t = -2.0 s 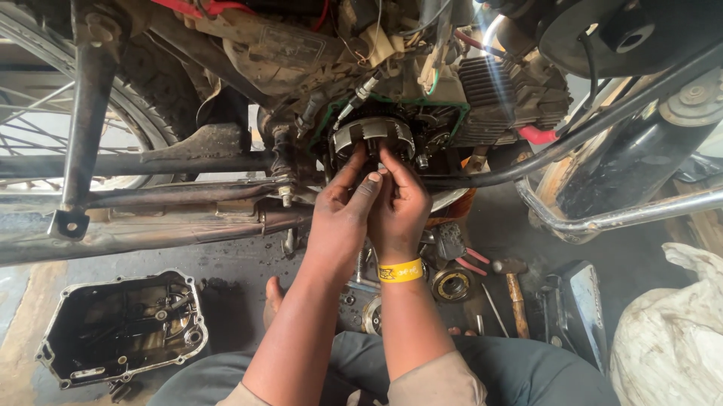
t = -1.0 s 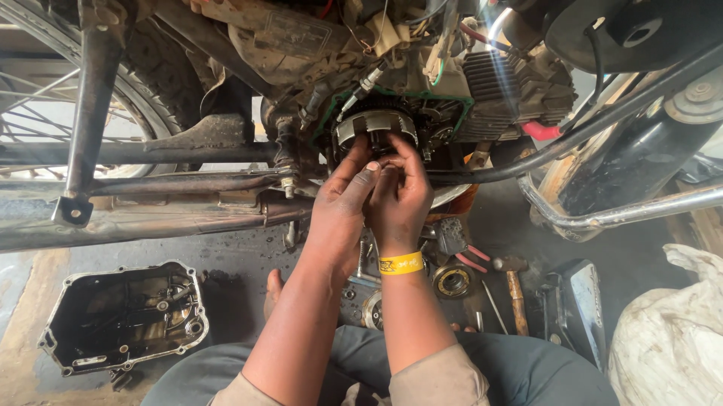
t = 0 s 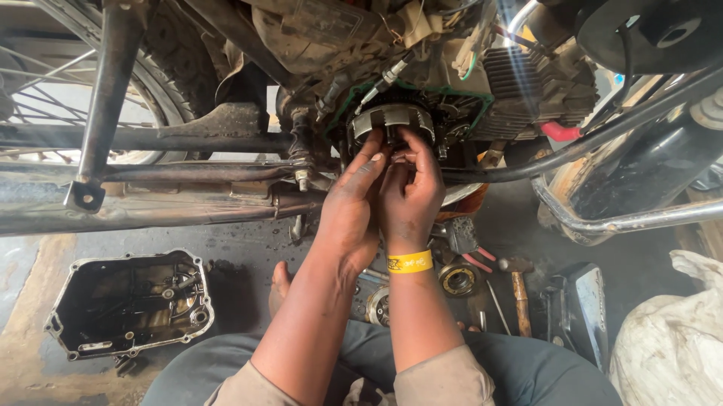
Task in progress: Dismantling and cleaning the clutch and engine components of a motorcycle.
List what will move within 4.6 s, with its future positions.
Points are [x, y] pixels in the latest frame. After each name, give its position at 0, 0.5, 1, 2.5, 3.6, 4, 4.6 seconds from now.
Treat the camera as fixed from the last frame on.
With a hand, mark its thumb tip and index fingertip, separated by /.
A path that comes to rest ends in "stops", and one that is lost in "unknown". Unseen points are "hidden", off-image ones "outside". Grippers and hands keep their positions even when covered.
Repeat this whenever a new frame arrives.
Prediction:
small metal washer: hidden [451, 196] [444, 215] [425, 165] hidden hidden hidden
left hand: [377, 159]/[381, 135] [372, 158]/[379, 135] [366, 152]/[382, 133] [337, 149]/[383, 136] [343, 146]/[384, 134] [343, 148]/[383, 135] [348, 150]/[386, 136]
right hand: [402, 162]/[403, 130] [452, 198]/[466, 180] [436, 219]/[432, 199] [424, 161]/[409, 139] [398, 154]/[405, 150] [393, 150]/[410, 138] [391, 149]/[408, 143]

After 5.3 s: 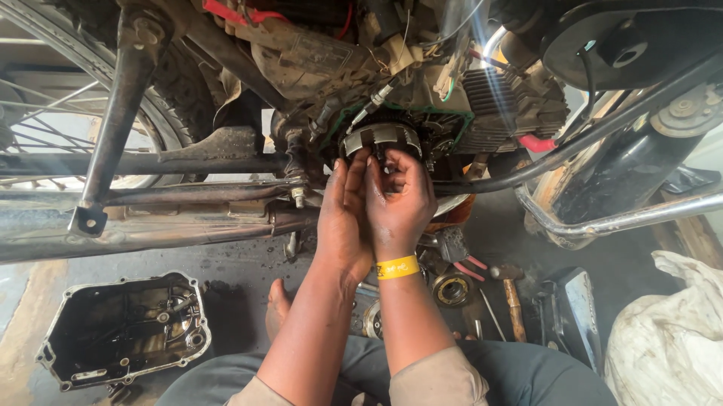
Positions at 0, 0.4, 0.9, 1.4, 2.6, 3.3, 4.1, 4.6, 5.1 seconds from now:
white and grey striped rag: hidden hidden hidden hidden [470, 363] outside [474, 355] [457, 378] [426, 361]
left hand: [335, 166]/[371, 151] [334, 167]/[371, 150] [337, 170]/[368, 151] [345, 173]/[364, 154] [502, 398]/[488, 352] outside/[533, 393] [452, 363]/[435, 351] [443, 390]/[443, 356] [434, 376]/[417, 329]
right hand: [372, 163]/[391, 151] [369, 159]/[388, 148] [369, 156]/[387, 146] [368, 153]/[388, 147] [508, 403]/[507, 369] outside/[505, 395] [510, 361]/[501, 320] unknown

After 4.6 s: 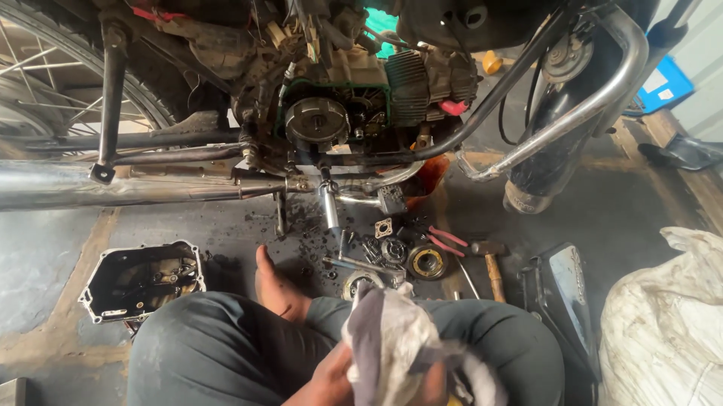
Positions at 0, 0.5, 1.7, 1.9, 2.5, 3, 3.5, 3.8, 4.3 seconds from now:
white and grey striped rag: [392, 344] [352, 320] [364, 205] [361, 209] [353, 264] [357, 188] [328, 269] [347, 361] [361, 355]
left hand: [371, 349]/[386, 327] [345, 325]/[351, 294] [346, 310]/[347, 311] [356, 316]/[356, 317] [314, 283]/[336, 282] [344, 310]/[349, 308] [308, 282]/[318, 282] [334, 304]/[369, 316] [338, 300]/[343, 294]

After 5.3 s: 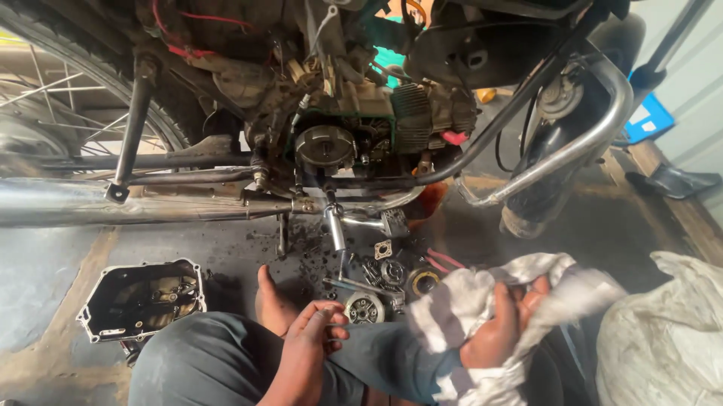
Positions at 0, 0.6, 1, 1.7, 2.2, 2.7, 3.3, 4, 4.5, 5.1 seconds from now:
white and grey striped rag: [497, 310] [378, 378] [366, 367] [391, 362] [381, 375] [272, 303] [286, 290] [313, 403] [316, 380] [314, 376]
round clutch hub with plate stack: [364, 310] [364, 310] [364, 310] [364, 310] [364, 310] [364, 310] [357, 308] [370, 343] [373, 351] [368, 349]
left hand: [329, 312]/[341, 310] [255, 264]/[256, 263] [243, 264]/[253, 263] [370, 358]/[373, 325] [351, 333]/[357, 329] [233, 287]/[255, 261] [254, 285]/[279, 257] [341, 343]/[349, 315] [344, 338]/[356, 317] [339, 326]/[347, 319]
right hand: [476, 290]/[476, 273] [271, 264]/[248, 285] [284, 249]/[266, 271] [361, 353]/[360, 364] [300, 303]/[303, 314] [366, 306]/[381, 297] [363, 308]/[378, 296] [395, 322]/[395, 300] [382, 333]/[384, 312] [376, 329]/[379, 311]

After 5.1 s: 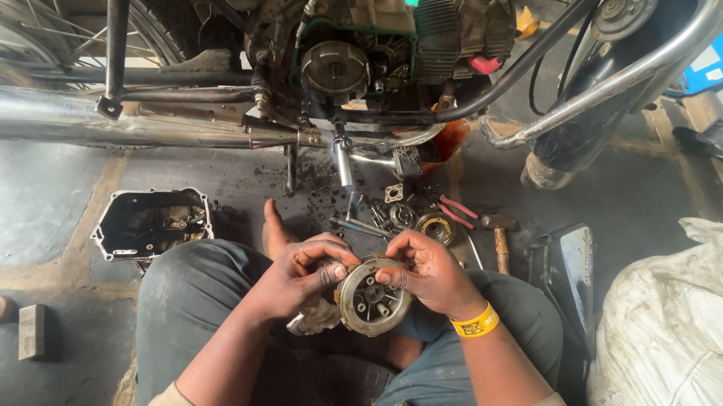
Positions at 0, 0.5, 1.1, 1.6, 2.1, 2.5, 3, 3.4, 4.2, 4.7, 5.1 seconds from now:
white and grey striped rag: [315, 318] [313, 308] [292, 225] [276, 178] [277, 155] [262, 149] stops
round clutch hub with plate stack: [374, 295] [366, 282] [341, 111] [293, 76] [285, 74] [277, 82] [249, 103] [240, 102] [248, 93] [276, 84] [284, 86]
left hand: [344, 271]/[354, 265] [348, 266]/[352, 260] [347, 147]/[335, 123] [333, 130]/[323, 122] [330, 144]/[321, 136] [326, 143]/[313, 130] [298, 147]/[287, 134] [296, 145]/[286, 132] [305, 137]/[295, 124] [314, 131]/[306, 120] [318, 132]/[310, 122]
right hand: [383, 277]/[388, 260] [378, 267]/[383, 250] [382, 97]/[394, 87] [365, 100]/[368, 74] [371, 126]/[379, 101] [371, 137]/[377, 113] [347, 82]/[349, 100] [357, 84]/[341, 96] [383, 93]/[357, 97] [368, 140]/[374, 128] [369, 142]/[376, 129]

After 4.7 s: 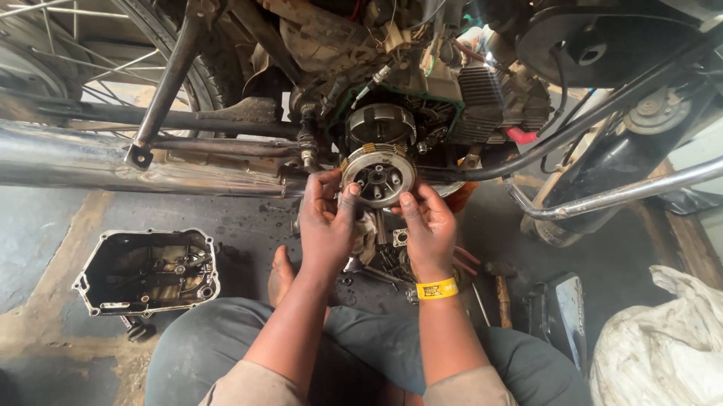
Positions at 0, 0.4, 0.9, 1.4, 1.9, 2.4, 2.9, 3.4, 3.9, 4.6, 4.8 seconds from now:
round clutch hub with plate stack: [378, 176] [378, 177] [355, 168] [355, 166] [359, 166] [378, 146] stops
left hand: [354, 187]/[343, 174] [355, 187]/[343, 174] [331, 181]/[319, 171] [333, 181]/[318, 170] [335, 179]/[322, 168] [356, 158]/[341, 151] [357, 158]/[342, 147] [354, 159]/[341, 150] [354, 157]/[343, 150] [355, 158]/[343, 157] [355, 158]/[342, 157]
right hand: [406, 197]/[407, 182] [404, 198]/[406, 182] [382, 136]/[371, 147] [376, 133]/[370, 148] [389, 137]/[379, 154] [404, 162]/[413, 143] [404, 168]/[416, 154] [401, 164]/[413, 151] [401, 166]/[412, 153] [403, 161]/[416, 158] [403, 163]/[413, 166]

